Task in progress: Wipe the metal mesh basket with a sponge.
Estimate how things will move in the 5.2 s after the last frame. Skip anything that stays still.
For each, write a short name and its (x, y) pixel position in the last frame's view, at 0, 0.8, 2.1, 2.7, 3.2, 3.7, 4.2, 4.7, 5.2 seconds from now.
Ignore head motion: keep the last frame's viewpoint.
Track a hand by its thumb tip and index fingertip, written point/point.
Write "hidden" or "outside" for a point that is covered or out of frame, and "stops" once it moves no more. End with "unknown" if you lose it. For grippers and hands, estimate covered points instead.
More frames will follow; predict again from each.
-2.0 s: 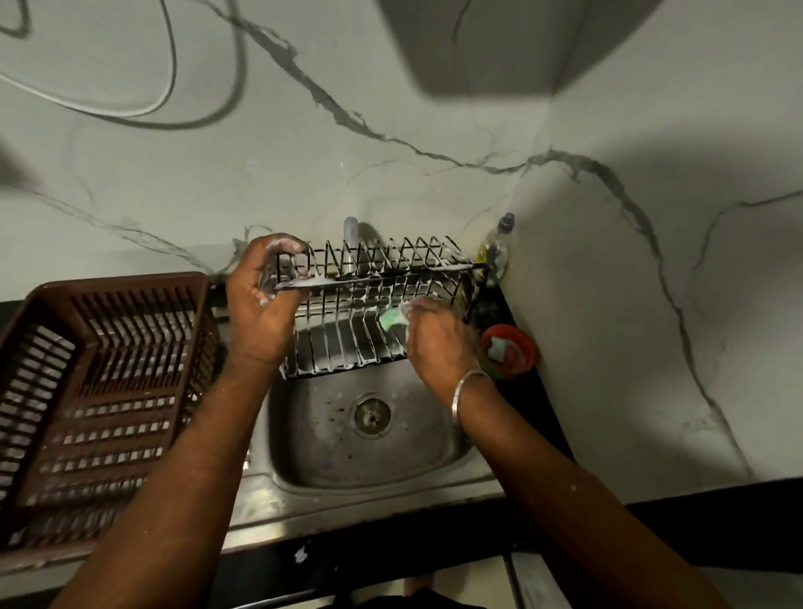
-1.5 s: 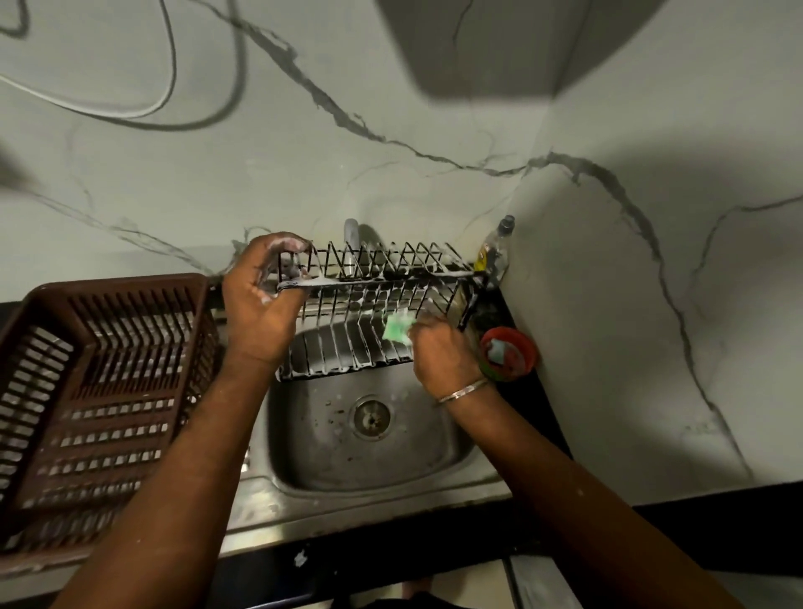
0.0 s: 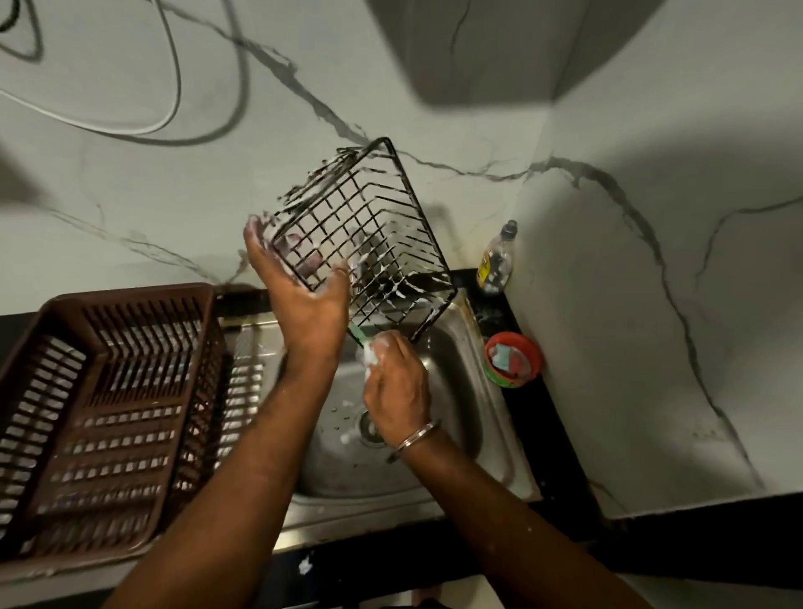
black wire mesh basket: (361, 245) (353, 268) (353, 259) (381, 268) (377, 279) (388, 292) (387, 284) (378, 296) (370, 286)
green sponge: (365, 343) (361, 340) (402, 330) (375, 330) (381, 347) hidden hidden hidden (381, 351)
left hand: (340, 260)/(255, 220) (308, 263)/(276, 232) (310, 239)/(282, 210) (342, 254)/(305, 200) (345, 254)/(300, 195) (361, 265)/(320, 214) (369, 249)/(327, 192) (371, 262)/(333, 203) (355, 241)/(310, 191)
right hand: (374, 362)/(368, 347) (385, 357)/(366, 346) (419, 352)/(413, 335) (396, 339)/(388, 325) (398, 358)/(396, 348) (404, 365)/(401, 347) (402, 356)/(399, 337) (409, 359)/(400, 340) (410, 385)/(398, 358)

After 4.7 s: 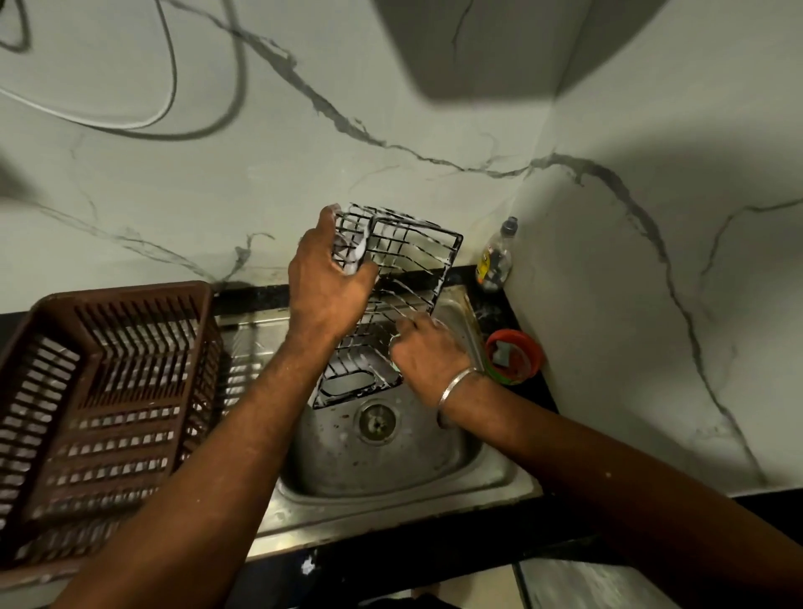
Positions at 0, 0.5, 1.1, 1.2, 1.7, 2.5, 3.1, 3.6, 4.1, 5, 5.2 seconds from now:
black wire mesh basket: (383, 295) (374, 285) (368, 297) (369, 295) (376, 312) (369, 309) (360, 291) (350, 277) (375, 315) (370, 320) (369, 330)
green sponge: hidden (384, 350) (404, 273) (392, 316) (418, 272) (400, 325) (401, 342) (399, 298) (443, 245) (418, 219) (378, 226)
left hand: (376, 261)/(336, 200) (359, 240)/(313, 188) (363, 245)/(322, 198) (365, 248)/(323, 199) (375, 267)/(336, 210) (348, 262)/(312, 220) (322, 246)/(292, 211) (310, 234)/(280, 202) (342, 266)/(312, 234) (347, 273)/(315, 226) (355, 281)/(333, 237)
right hand: (412, 359)/(403, 339) (412, 384)/(400, 357) (426, 318)/(416, 293) (415, 352)/(404, 329) (434, 304)/(428, 289) (414, 362)/(408, 343) (415, 363)/(407, 357) (424, 306)/(417, 299) (469, 245)/(467, 231) (448, 263)/(440, 236) (414, 268)/(400, 242)

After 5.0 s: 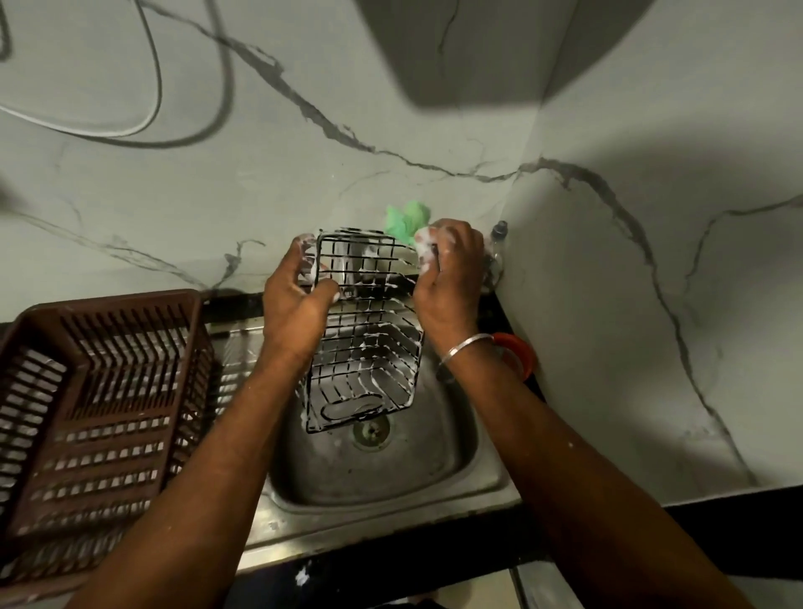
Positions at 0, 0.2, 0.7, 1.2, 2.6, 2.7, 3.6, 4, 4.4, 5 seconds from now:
black wire mesh basket: (361, 326) (360, 336) (356, 348) (361, 340) (367, 302) (362, 293) (342, 281) (334, 287) (330, 288) (387, 307)
green sponge: (408, 225) (367, 232) (329, 243) (336, 260) (329, 341) (333, 363) (396, 367) (413, 350) (420, 347) (467, 304)
left hand: (337, 280)/(304, 233) (345, 288)/(323, 244) (352, 288)/(339, 257) (380, 299)/(352, 245) (339, 276)/(305, 232) (328, 268)/(295, 230) (271, 256)/(248, 229) (275, 258)/(246, 229) (274, 246)/(253, 227) (336, 281)/(316, 233)
right hand: (439, 268)/(430, 242) (404, 274)/(390, 248) (367, 274)/(359, 253) (373, 284)/(362, 267) (362, 362)/(347, 341) (371, 385)/(352, 364) (426, 392)/(414, 365) (438, 381)/(426, 345) (444, 370)/(434, 344) (483, 308)/(485, 293)

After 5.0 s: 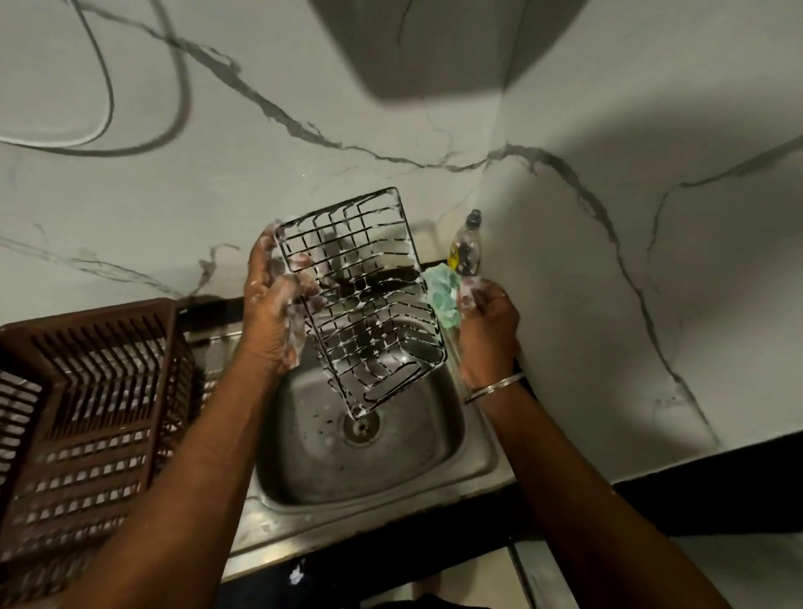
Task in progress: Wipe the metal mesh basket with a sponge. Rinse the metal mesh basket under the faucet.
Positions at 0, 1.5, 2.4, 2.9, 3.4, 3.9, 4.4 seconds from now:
black wire mesh basket: (361, 301) (408, 337) (348, 396) (345, 392) (339, 388) (338, 394) (331, 385)
green sponge: (443, 294) hidden (482, 341) stops
left hand: (307, 277)/(284, 232) (395, 306)/(373, 251) (313, 340)/(299, 338) (282, 363)/(296, 370) (279, 363)/(286, 363) (281, 363)/(286, 361) (284, 382)/(271, 362)
right hand: (458, 296)/(459, 281) (465, 290)/(453, 296) (378, 330)/(369, 337) (342, 306)/(334, 287) (333, 317)/(329, 301) (327, 308)/(325, 312) (324, 314)/(324, 312)

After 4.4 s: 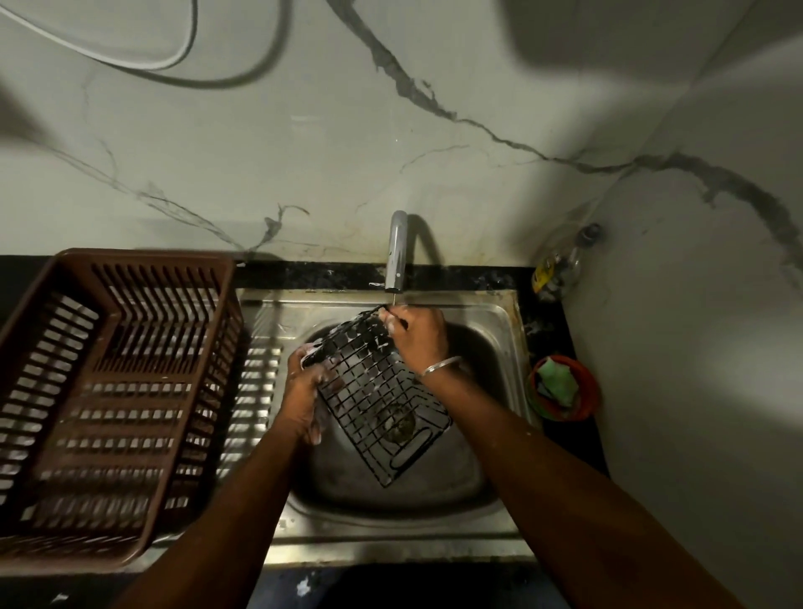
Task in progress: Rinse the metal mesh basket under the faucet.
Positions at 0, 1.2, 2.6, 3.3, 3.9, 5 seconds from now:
black wire mesh basket: (376, 392) (389, 378) (393, 356) (389, 350) (388, 353) (386, 365)
left hand: (327, 376)/(318, 349) (369, 344)/(375, 323) (354, 347)/(360, 328) (349, 346)/(354, 324) (346, 352)/(339, 301) (323, 330)/(345, 312)
right hand: (385, 313)/(385, 309) (382, 300)/(378, 309) (372, 340)/(379, 311) (374, 352)/(375, 296) (403, 345)/(384, 309) (375, 321)/(360, 305)

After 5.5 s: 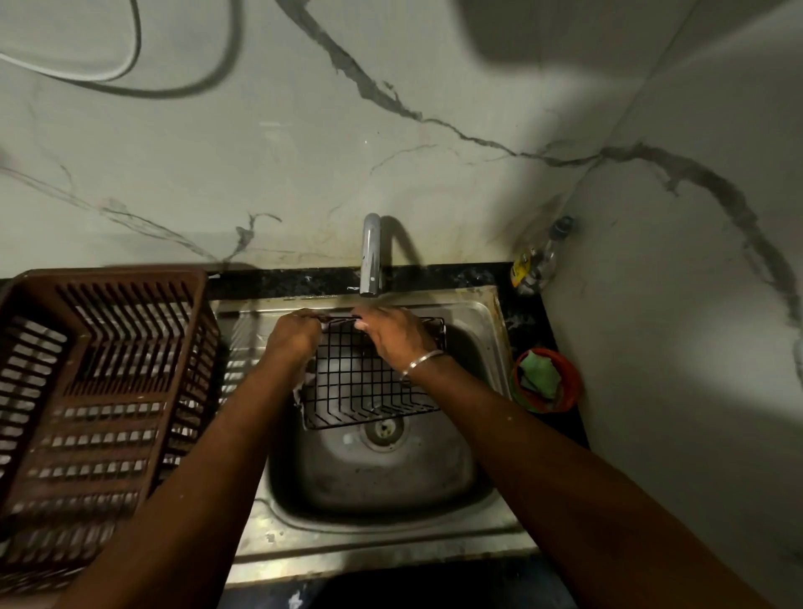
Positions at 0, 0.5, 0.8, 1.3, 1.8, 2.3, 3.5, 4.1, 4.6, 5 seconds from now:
black wire mesh basket: (370, 372) (381, 369) (380, 379) (369, 376) (351, 369) (348, 367) (345, 380) (366, 390) stops
left hand: (320, 322)/(334, 317) (358, 331)/(352, 323) (373, 336)/(366, 325) (362, 336)/(356, 317) (323, 336)/(330, 319) (293, 334)/(305, 317) (266, 389)/(275, 362) (329, 393)/(332, 361) (356, 334)/(362, 302) (352, 348)/(359, 306)
right hand: (362, 322)/(353, 309) (370, 314)/(360, 309) (374, 319)/(355, 301) (376, 320)/(363, 312) (374, 326)/(366, 322) (375, 318)/(368, 311) (380, 306)/(379, 300) (378, 309)/(371, 308) (371, 324)/(357, 299) (370, 323)/(363, 309)

